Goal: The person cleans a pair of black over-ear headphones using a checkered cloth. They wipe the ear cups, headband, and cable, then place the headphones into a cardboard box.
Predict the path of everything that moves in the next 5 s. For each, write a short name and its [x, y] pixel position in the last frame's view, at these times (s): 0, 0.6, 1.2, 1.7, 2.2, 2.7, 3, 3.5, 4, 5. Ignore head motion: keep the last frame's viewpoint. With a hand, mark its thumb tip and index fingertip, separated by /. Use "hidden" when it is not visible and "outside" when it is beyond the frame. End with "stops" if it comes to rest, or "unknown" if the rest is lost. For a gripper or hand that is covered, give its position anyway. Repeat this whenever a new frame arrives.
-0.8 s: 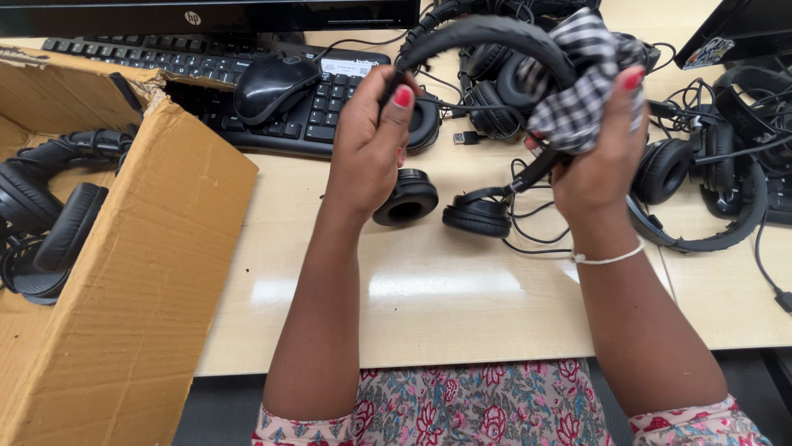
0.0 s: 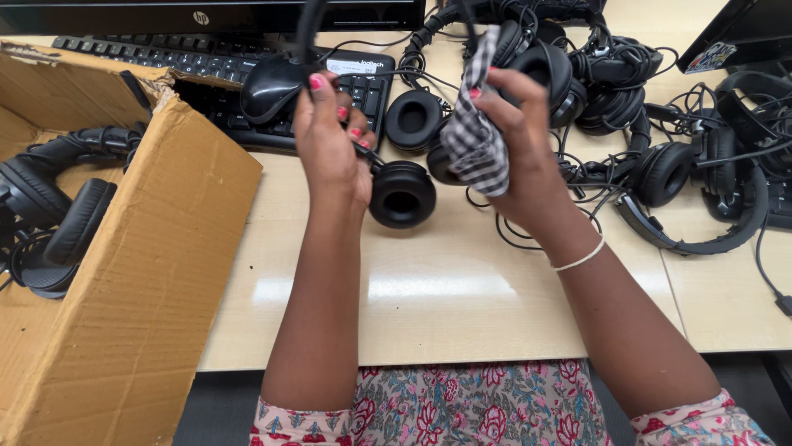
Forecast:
black over-ear headphones: [396, 105] [429, 106] [425, 113] [431, 122] [445, 116] [459, 101] [460, 101] [462, 100] [465, 130] [494, 133]
black and white checkered cloth: [476, 124] [561, 86] [531, 101] [528, 103] [594, 85] [450, 147] [446, 152] [438, 144] [548, 65] [548, 82]
left hand: [315, 75]/[340, 79] [338, 77]/[356, 84] [358, 95]/[365, 86] [365, 99]/[372, 90] [368, 78]/[408, 88] [391, 81]/[415, 101] [394, 83]/[418, 104] [398, 82]/[420, 101] [448, 114]/[463, 111] [474, 140]/[491, 100]
right hand: [445, 157]/[466, 96] [530, 93]/[537, 79] [507, 124]/[496, 117] [517, 107]/[517, 105] [592, 70]/[629, 76] [445, 188]/[446, 163] [473, 191]/[454, 166] [465, 191]/[453, 181] [486, 146]/[470, 132] [586, 88]/[588, 26]

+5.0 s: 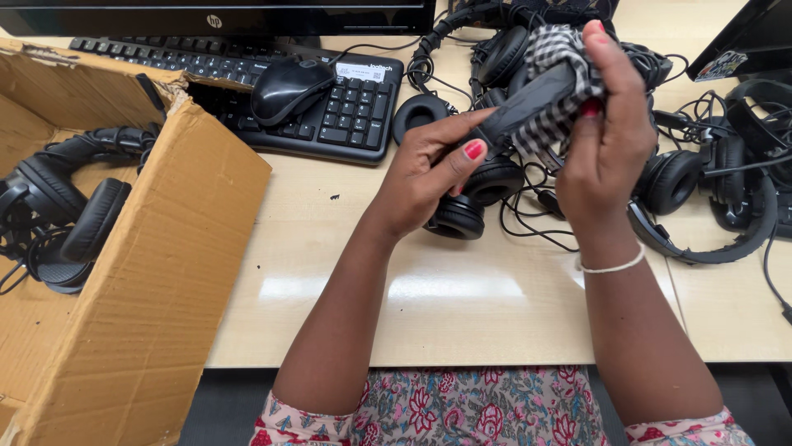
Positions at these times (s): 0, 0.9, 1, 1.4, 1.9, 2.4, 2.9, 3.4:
black over-ear headphones: [501, 139] [497, 132] [490, 130] [475, 135] [474, 163] [432, 116] [466, 128] [470, 129]
black and white checkered cloth: [557, 89] [545, 89] [551, 90] [519, 91] [501, 126] [513, 126] [507, 122] [557, 126]
left hand: [481, 146]/[500, 106] [462, 125]/[486, 94] [450, 110]/[473, 83] [417, 91]/[428, 84] [416, 93]/[448, 102] [339, 74]/[384, 64] [390, 81]/[435, 71] [383, 78]/[428, 70]
right hand: [595, 95]/[598, 35] [565, 109]/[575, 53] [570, 108]/[570, 56] [538, 112]/[558, 50] [533, 133]/[528, 59] [539, 141]/[530, 118] [559, 99]/[547, 83] [604, 80]/[581, 84]

